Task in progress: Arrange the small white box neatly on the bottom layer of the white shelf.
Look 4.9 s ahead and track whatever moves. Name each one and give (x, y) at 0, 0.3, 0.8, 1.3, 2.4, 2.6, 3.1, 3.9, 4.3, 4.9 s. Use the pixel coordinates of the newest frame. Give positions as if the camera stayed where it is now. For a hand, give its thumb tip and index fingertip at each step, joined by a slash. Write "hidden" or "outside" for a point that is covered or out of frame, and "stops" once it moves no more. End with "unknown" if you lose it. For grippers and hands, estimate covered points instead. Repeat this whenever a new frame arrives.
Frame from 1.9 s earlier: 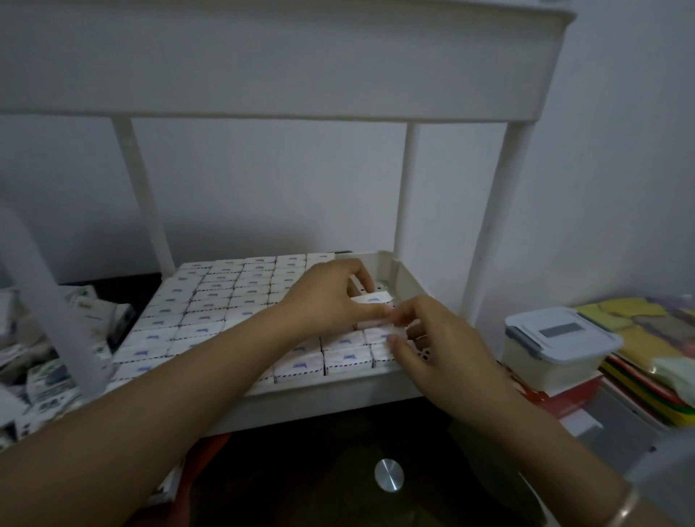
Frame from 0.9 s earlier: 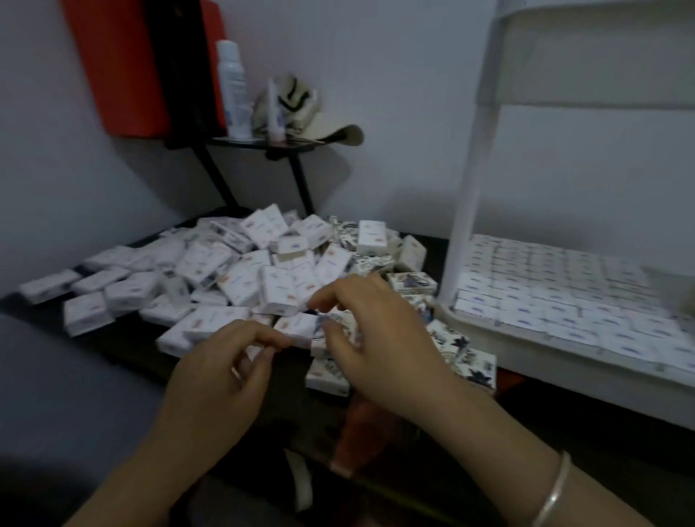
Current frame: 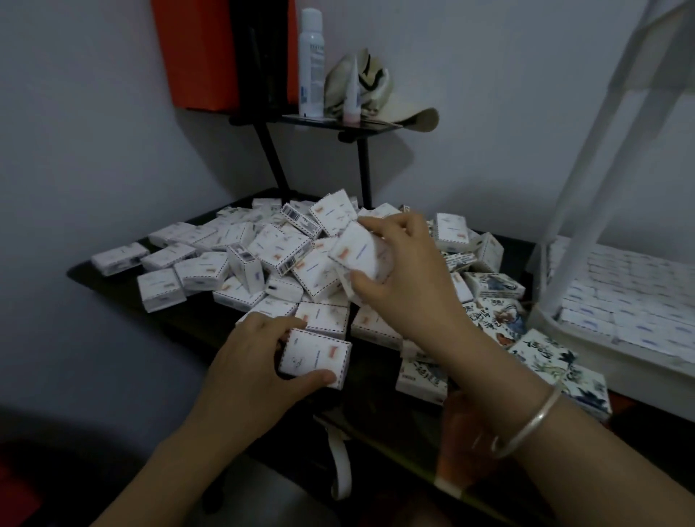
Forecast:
small white box: (316, 358) (336, 356) (653, 342) outside outside outside outside hidden hidden hidden
small white box: (358, 255) (433, 284) outside outside outside outside outside hidden hidden hidden
left hand: (335, 380)/(309, 319) (362, 378)/(324, 345) (692, 356)/(625, 328) outside outside outside outside outside outside (396, 303)/(410, 299)
right hand: (348, 267)/(363, 208) (406, 301)/(437, 243) outside outside outside outside outside outside outside (467, 296)/(458, 285)

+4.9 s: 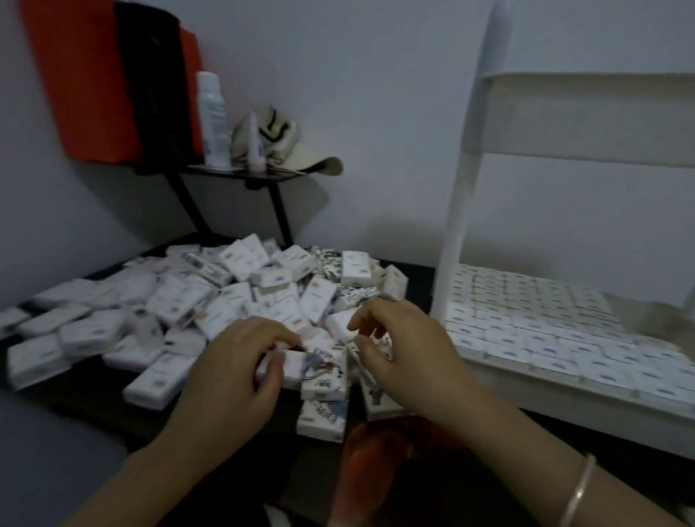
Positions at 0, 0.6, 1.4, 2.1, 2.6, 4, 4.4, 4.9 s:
small white box: (220, 317) (185, 303) (349, 304) (590, 329) (582, 315) hidden hidden hidden
small white box: (288, 315) (250, 319) (417, 303) outside (658, 326) hidden hidden hidden
small white box: hidden hidden hidden hidden hidden hidden (245, 299) (220, 318)
left hand: (286, 346)/(301, 340) (195, 319)/(181, 293) (352, 331)/(347, 283) (575, 344)/(592, 290) (567, 319)/(581, 296) (487, 336)/(512, 350) (251, 336)/(269, 334) (242, 336)/(216, 289)
right hand: (352, 331)/(344, 322) (250, 354)/(245, 281) (377, 330)/(403, 259) outside (642, 298)/(622, 313) (546, 309)/(533, 303) (339, 333)/(323, 331) (276, 334)/(282, 286)

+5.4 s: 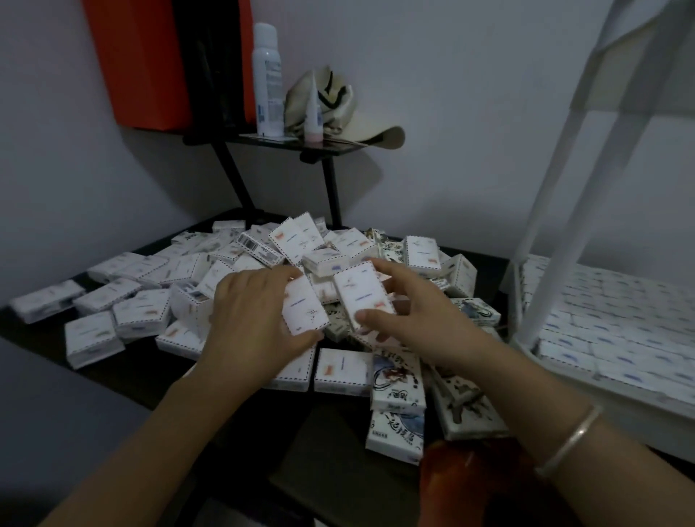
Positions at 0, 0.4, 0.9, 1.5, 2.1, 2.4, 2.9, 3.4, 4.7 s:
small white box: (303, 305) (513, 332) (684, 308) (692, 323) outside outside outside hidden hidden
small white box: (364, 296) (586, 320) outside outside hidden hidden hidden hidden hidden
small white box: hidden hidden hidden hidden hidden hidden hidden (421, 292) (426, 279)
left hand: (326, 334)/(301, 270) (535, 376)/(529, 284) (685, 343)/outside outside outside outside outside (485, 345)/(522, 369) (398, 263)/(388, 210)
right hand: (357, 311)/(366, 250) (599, 331)/(568, 267) outside outside outside outside outside (545, 327)/(552, 352) (415, 259)/(412, 245)

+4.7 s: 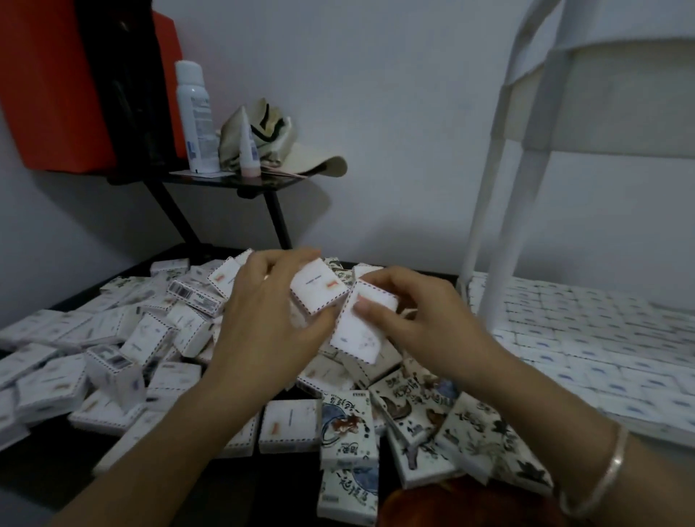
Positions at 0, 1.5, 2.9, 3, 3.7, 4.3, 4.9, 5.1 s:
small white box: (317, 287) (634, 297) (673, 297) (670, 305) hidden hidden hidden hidden
small white box: (363, 323) (694, 298) hidden hidden hidden hidden hidden hidden
small white box: (271, 307) (271, 307) (271, 307) (271, 307) (271, 307) (271, 307) (279, 309) (303, 302)
left hand: (338, 304)/(325, 249) (657, 291)/(640, 282) (682, 286)/(662, 287) (680, 296)/(654, 294) (619, 351)/(654, 370) (223, 371)/(249, 365) (265, 347)/(250, 293) (272, 351)/(254, 289)
right hand: (353, 299)/(352, 282) outside/(680, 276) (673, 302)/(691, 293) (678, 302)/(678, 284) (632, 320)/(636, 337) (315, 359)/(296, 332) (304, 310)/(267, 287) (319, 305)/(297, 276)

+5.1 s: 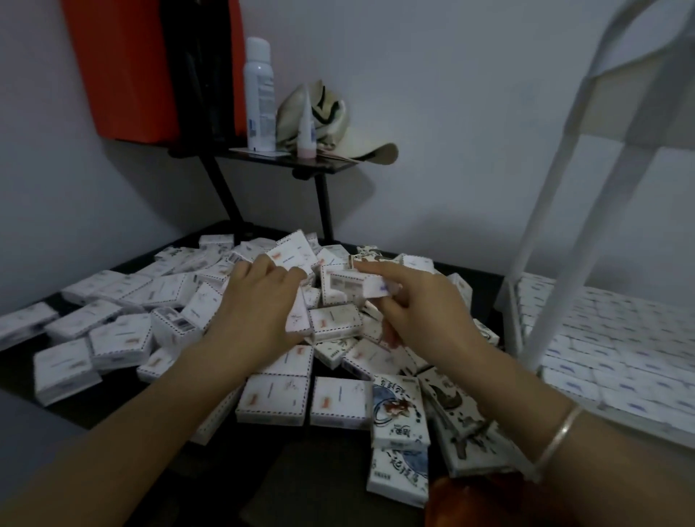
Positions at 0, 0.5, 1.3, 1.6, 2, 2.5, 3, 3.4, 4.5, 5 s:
small white box: (296, 312) (485, 368) outside outside outside outside outside outside outside hidden
small white box: (359, 285) (562, 335) outside outside outside outside outside outside outside hidden
small white box: hidden hidden hidden hidden hidden hidden hidden hidden (477, 365) (409, 346)
left hand: (320, 330)/(306, 269) (512, 427)/(506, 303) outside outside outside outside outside outside (532, 431)/(561, 422) (319, 358)/(343, 337)
right hand: (374, 289)/(355, 259) (542, 348)/(544, 328) outside outside outside outside outside outside (648, 428)/(611, 404) (407, 341)/(420, 326)

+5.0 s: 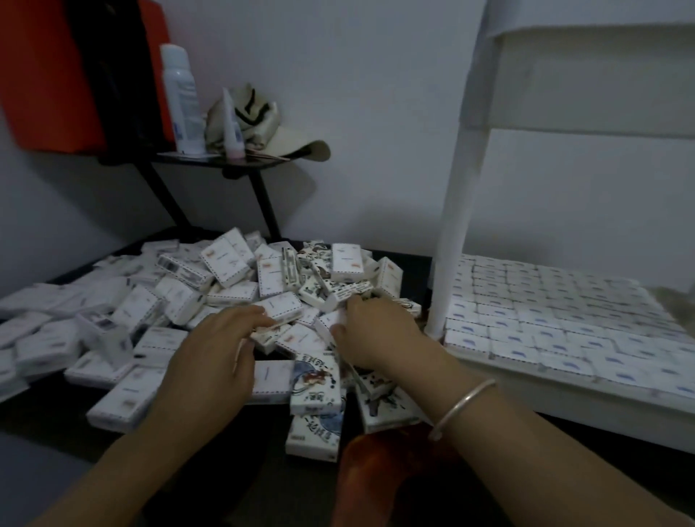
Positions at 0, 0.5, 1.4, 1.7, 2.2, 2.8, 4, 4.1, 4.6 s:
small white box: (279, 308) (283, 306) (521, 333) (603, 340) (640, 327) outside hidden hidden hidden
small white box: (331, 324) (333, 309) outside outside outside hidden hidden hidden hidden
left hand: (247, 343)/(270, 321) (288, 316)/(275, 280) (526, 362)/(529, 303) (625, 345)/(603, 317) (628, 316)/(628, 262) outside (336, 341)/(376, 345) (269, 360)/(309, 352) (266, 403)/(271, 353)
right hand: (332, 320)/(349, 306) (319, 327)/(336, 270) (687, 319)/(669, 288) outside outside outside (450, 358)/(422, 350) (408, 357)/(379, 349) (303, 337)/(310, 331)

